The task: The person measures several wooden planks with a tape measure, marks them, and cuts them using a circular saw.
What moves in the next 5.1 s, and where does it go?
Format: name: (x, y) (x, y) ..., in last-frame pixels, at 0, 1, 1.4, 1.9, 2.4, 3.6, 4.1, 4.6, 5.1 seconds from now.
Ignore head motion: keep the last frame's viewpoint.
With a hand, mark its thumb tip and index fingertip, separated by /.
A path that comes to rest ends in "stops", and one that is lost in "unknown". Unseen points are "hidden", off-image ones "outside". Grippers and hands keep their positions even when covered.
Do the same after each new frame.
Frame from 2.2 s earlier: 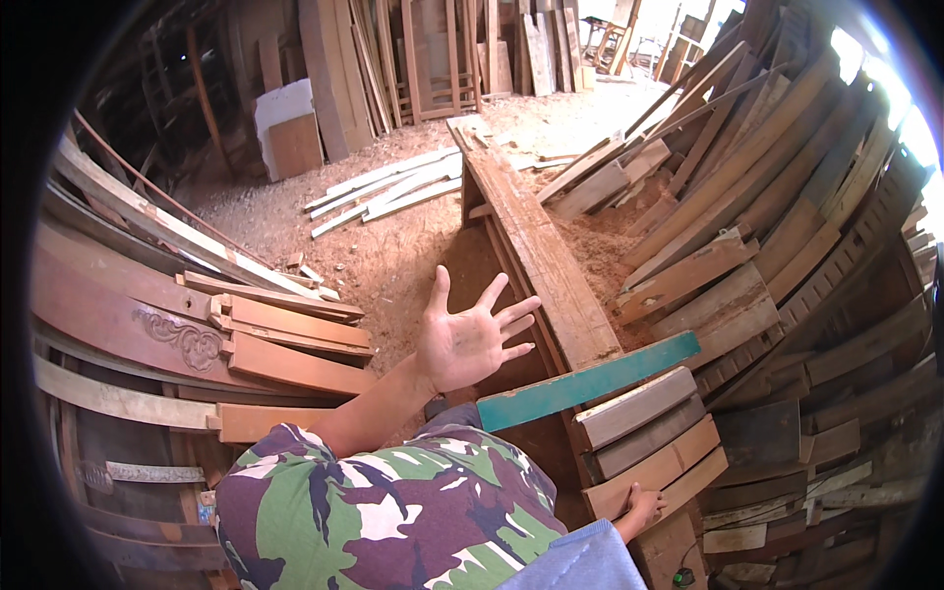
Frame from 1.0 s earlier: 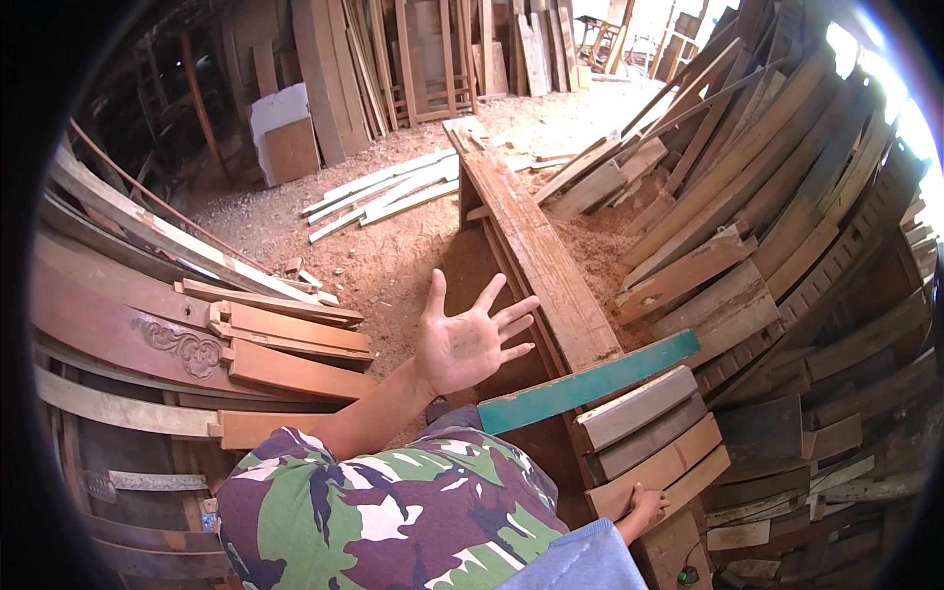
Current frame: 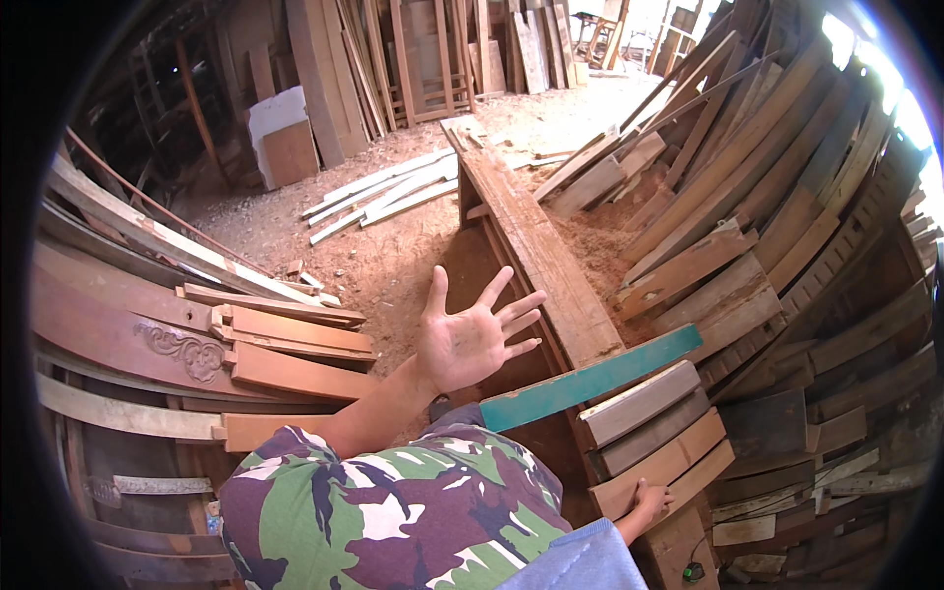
right hand: (640, 481)/(670, 490) (641, 482)/(672, 490) (641, 482)/(671, 490) (641, 482)/(672, 492) (642, 486)/(670, 496) (648, 494)/(670, 505) (646, 481)/(672, 488) (600, 404)/(642, 409) (588, 398)/(615, 389)

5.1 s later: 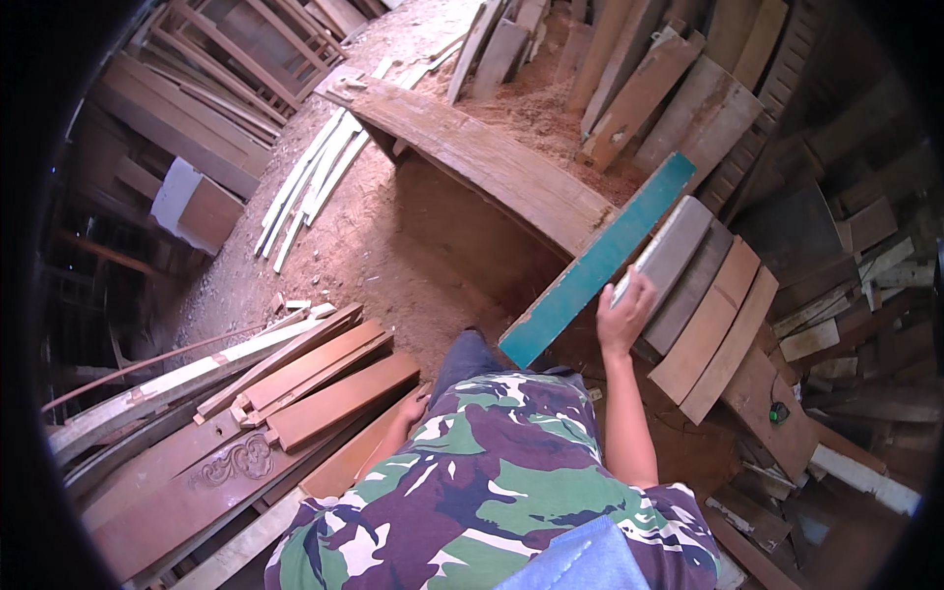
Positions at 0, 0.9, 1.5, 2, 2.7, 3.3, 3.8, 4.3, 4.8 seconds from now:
short grey plank with white edge: (665, 254) (665, 254) (665, 254) (667, 261) (661, 230) (600, 76) (549, 54) (523, 62) (495, 99)
left hand: (432, 394)/(426, 392) (372, 361)/(372, 361) (387, 303)/(386, 300) (415, 250)/(415, 247) (482, 187)/(483, 182) (488, 120)/(485, 113) (490, 126)/(484, 124) stops
right hand: (608, 287)/(633, 267) (589, 315)/(591, 330) (644, 346)/(630, 348) (643, 328)/(641, 325) (647, 338)/(649, 335) (665, 101)/(678, 119) (571, 54)/(596, 50) (535, 81)/(547, 64) (508, 133)/(533, 123)

